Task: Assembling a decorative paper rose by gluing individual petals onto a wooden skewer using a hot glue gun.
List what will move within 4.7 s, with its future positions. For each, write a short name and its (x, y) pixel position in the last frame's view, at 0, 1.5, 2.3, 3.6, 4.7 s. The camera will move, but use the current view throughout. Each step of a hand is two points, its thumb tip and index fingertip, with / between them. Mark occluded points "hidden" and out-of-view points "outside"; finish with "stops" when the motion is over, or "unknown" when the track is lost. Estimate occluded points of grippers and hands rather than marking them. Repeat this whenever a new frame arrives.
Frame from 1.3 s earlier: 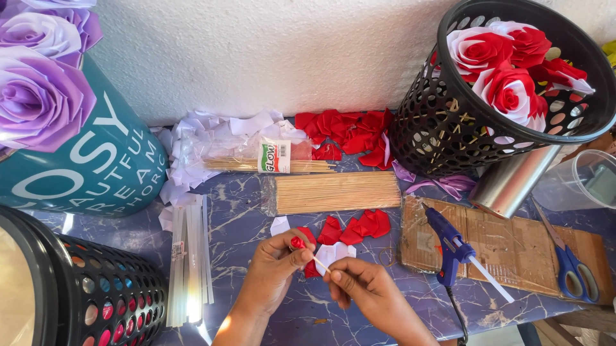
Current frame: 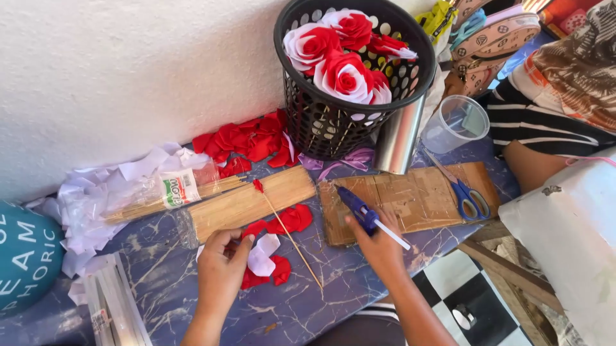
wooden skewer with rose bud: (286, 232) (286, 232) (282, 222) (253, 271) (258, 267)
red petal: (241, 242) (257, 235) (236, 241) (232, 252) (238, 242)
left hand: (249, 239)/(247, 239) (250, 241)/(250, 239) (224, 242)/(223, 236) (222, 238)/(217, 253) (236, 260)/(224, 232)
right hand: (348, 218)/(364, 207) (346, 211)/(357, 224) (274, 223)/(280, 217) (266, 281)/(267, 278) (267, 275)/(269, 275)

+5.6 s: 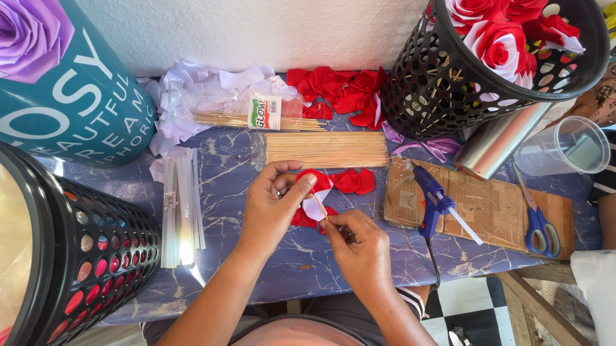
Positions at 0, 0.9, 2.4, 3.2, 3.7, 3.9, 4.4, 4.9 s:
wooden skewer with rose bud: (322, 210) (326, 209) (337, 219) (354, 191) stops
blue hot glue gun: (433, 199) (433, 199) (433, 199) (433, 199) (434, 197) (434, 197) (381, 211) (380, 208)
left hand: (310, 178)/(302, 168) (298, 172)/(302, 162) (333, 200)/(317, 151) (308, 211)/(310, 209) (315, 192)/(320, 182) (315, 186)/(324, 180) (319, 185)/(315, 170) (327, 189)/(325, 184)
right hand: (326, 224)/(328, 227) (328, 224)/(328, 225) (335, 227)/(338, 222) (365, 205)/(364, 206) (418, 215)/(443, 217) (413, 198)/(425, 206) (368, 211)/(379, 223) (363, 205)/(379, 220)

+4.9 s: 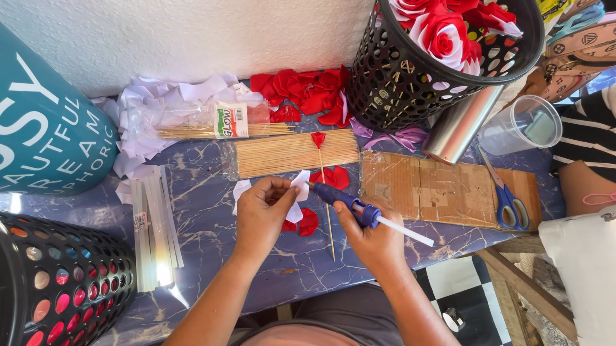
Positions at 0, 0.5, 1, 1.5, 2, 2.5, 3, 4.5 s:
wooden skewer with rose bud: (324, 185) (324, 185) (324, 185) (329, 187) (308, 215) (310, 219) (313, 226) (313, 231)
blue hot glue gun: (350, 205) (386, 195) (405, 191) stops
white petal: (300, 185) (296, 182) (286, 185) (267, 194) (301, 188) (301, 190) (304, 184) (294, 186)
left hand: (298, 192)/(296, 187) (290, 190)/(289, 185) (279, 183)/(281, 181) (259, 187)/(263, 188) (291, 173)/(292, 179) (290, 176)/(295, 178) (302, 202)/(290, 167) (301, 185)/(290, 165)
right hand: (336, 203)/(353, 216) (369, 198)/(379, 220) (380, 235)/(384, 248) (328, 174)/(327, 177) (316, 222)/(314, 219) (316, 227)/(313, 222) (314, 226)/(311, 222) (313, 230)/(310, 228)

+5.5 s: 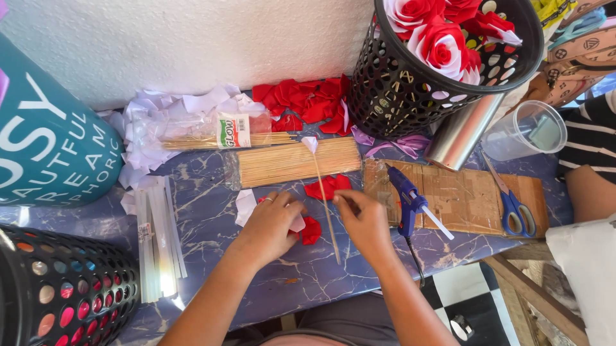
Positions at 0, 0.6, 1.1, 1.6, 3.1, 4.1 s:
wooden skewer with rose bud: (323, 195) (323, 196) (323, 196) (323, 196) (324, 195) (348, 192)
blue hot glue gun: (407, 197) (407, 195) (382, 208) (363, 215) (402, 203) (402, 203)
red petal: (311, 231) (314, 223) (303, 187) (311, 197) (279, 195) (324, 193)
left hand: (294, 236)/(302, 216) (310, 236)/(310, 223) (297, 194)/(294, 192) (307, 202)/(305, 200) (273, 195)/(271, 190) (323, 187)/(316, 183)
right hand: (338, 199)/(335, 196) (401, 222)/(408, 229) (368, 206)/(380, 214) (351, 212)/(365, 231) (308, 167)/(316, 160) (348, 197)/(348, 194)

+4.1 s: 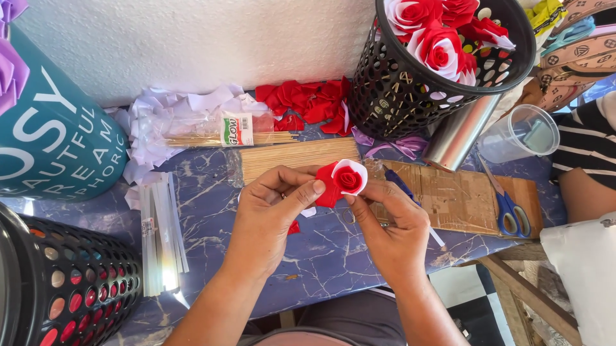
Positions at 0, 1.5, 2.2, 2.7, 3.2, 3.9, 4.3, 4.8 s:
wooden skewer with rose bud: (349, 187) (346, 201) (344, 199) (341, 199) (335, 203) (332, 197) (324, 196) (336, 209)
red petal: (327, 186) (328, 200) (328, 201) (331, 200) (322, 200) hidden hidden hidden
left hand: (325, 183)/(318, 180) (319, 189)/(318, 193) (319, 189)/(316, 194) (342, 214)/(321, 177) (347, 219)/(328, 169) (328, 204)/(326, 196) (329, 192)/(320, 196) (347, 224)/(331, 182)
right hand: (349, 193)/(349, 190) (346, 216)/(347, 204) (348, 215)/(346, 207) (349, 214)/(346, 208) (345, 220)/(345, 215) (341, 219)/(338, 213) (338, 217)/(332, 213) (343, 223)/(343, 214)

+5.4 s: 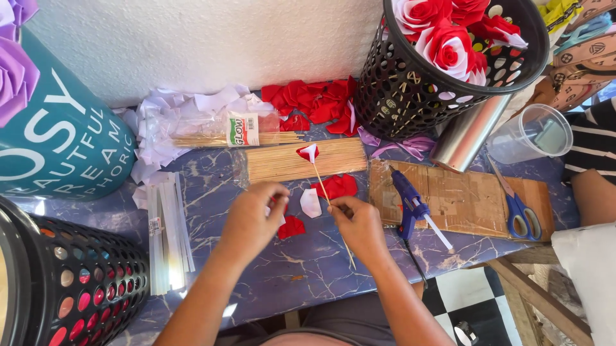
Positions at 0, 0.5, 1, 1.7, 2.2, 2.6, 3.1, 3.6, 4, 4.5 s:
wooden skewer with rose bud: (326, 197) (395, 203) (363, 185) (343, 189) (343, 188) (330, 195) (337, 197) (340, 187) stops
blue hot glue gun: (411, 202) (411, 202) (411, 202) (411, 202) (411, 202) (411, 202) (411, 202) (412, 200) (387, 213) (366, 218)
white petal: (310, 202) (315, 205) (330, 185) (335, 196) (311, 173) (313, 171) (287, 169) (317, 188) (322, 198) (322, 199)
left hand: (285, 201)/(290, 194) (305, 210)/(302, 205) (316, 198)/(312, 177) (317, 188)/(312, 184) (298, 179)/(300, 175) (320, 170)/(325, 169) (277, 176)/(286, 165) (305, 195)/(304, 189) (311, 201)/(307, 199) (314, 202)/(312, 202)
right hand: (333, 209)/(331, 206) (368, 209)/(369, 200) (363, 211)/(364, 204) (354, 213)/(354, 207) (352, 215)/(352, 209) (345, 224)/(342, 219) (339, 208)/(340, 204) (399, 220)/(416, 227) (369, 222)/(378, 227) (353, 221)/(367, 230)

